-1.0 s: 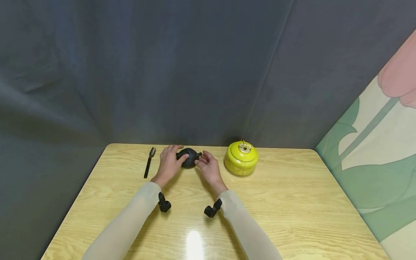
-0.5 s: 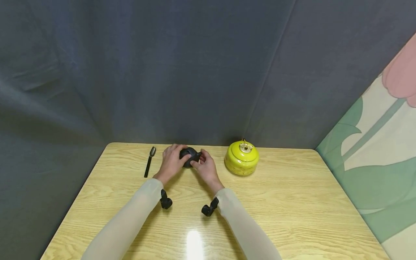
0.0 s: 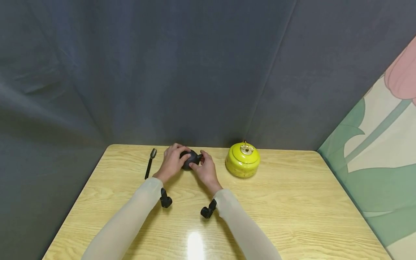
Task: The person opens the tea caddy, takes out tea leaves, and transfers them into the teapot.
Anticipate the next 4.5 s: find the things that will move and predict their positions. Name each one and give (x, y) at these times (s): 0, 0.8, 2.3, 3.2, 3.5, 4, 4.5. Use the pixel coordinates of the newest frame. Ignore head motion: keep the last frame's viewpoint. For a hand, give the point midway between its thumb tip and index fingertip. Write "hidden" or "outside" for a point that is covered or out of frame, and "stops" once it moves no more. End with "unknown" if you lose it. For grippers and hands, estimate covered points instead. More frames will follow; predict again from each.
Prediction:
small dark teapot lid: (190, 155) (186, 152) (181, 181) stops
left hand: (195, 153) (191, 151) (187, 179) (192, 174) (199, 176) (213, 179) (224, 180)
right hand: (200, 156) (199, 157) (199, 157) (207, 160) (212, 164) (227, 173) (239, 177)

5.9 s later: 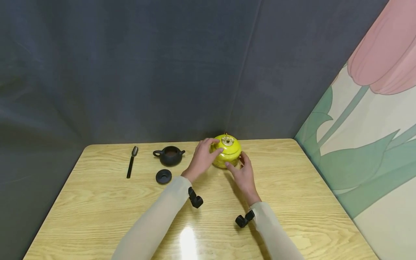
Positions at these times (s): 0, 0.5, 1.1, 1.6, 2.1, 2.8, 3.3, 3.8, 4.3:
yellow tea caddy lid with tassel: (228, 144) (229, 144) (230, 144) (229, 144) (230, 145) (230, 145) (229, 145) (229, 145) (233, 137)
left hand: (226, 145) (231, 138) (234, 139) (233, 139) (234, 139) (233, 139) (233, 138) (233, 138) (236, 131)

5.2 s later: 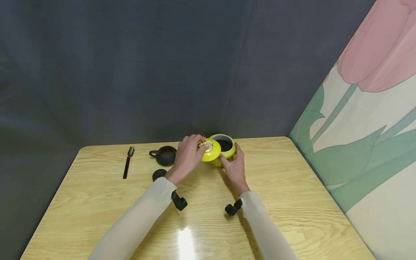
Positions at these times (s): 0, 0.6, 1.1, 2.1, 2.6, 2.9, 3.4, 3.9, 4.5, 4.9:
yellow tea caddy lid with tassel: (209, 149) (206, 166) (206, 177) (211, 191) stops
left hand: (211, 144) (210, 160) (210, 172) (216, 187) (216, 188) (213, 188) (184, 187) (151, 179) (132, 170) (132, 169)

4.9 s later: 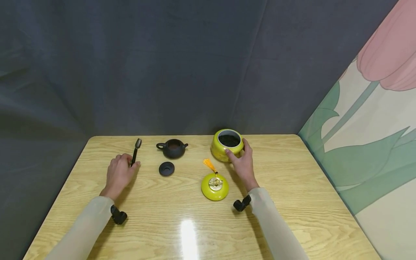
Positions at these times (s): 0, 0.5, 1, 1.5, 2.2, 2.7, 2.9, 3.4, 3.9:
long dark tea scoop: (135, 153) (134, 154) (130, 151) (132, 143) (145, 135) (159, 132) (167, 132) (190, 132) (208, 133)
left hand: (139, 161) (134, 164) (128, 161) (128, 152) (140, 144) (151, 138) (158, 137) (183, 136) (202, 134)

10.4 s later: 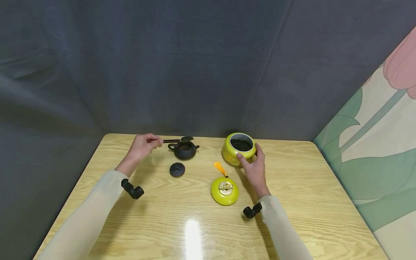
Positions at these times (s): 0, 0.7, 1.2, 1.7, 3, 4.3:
long dark tea scoop: (174, 141) (171, 146) (172, 145) (175, 145) (170, 143) (184, 142)
spoonful of dark tea leaves: (187, 138) (184, 145) (185, 146) (185, 148) hidden hidden
left hand: (166, 141) (164, 146) (168, 145) (175, 148) (168, 144) (180, 141)

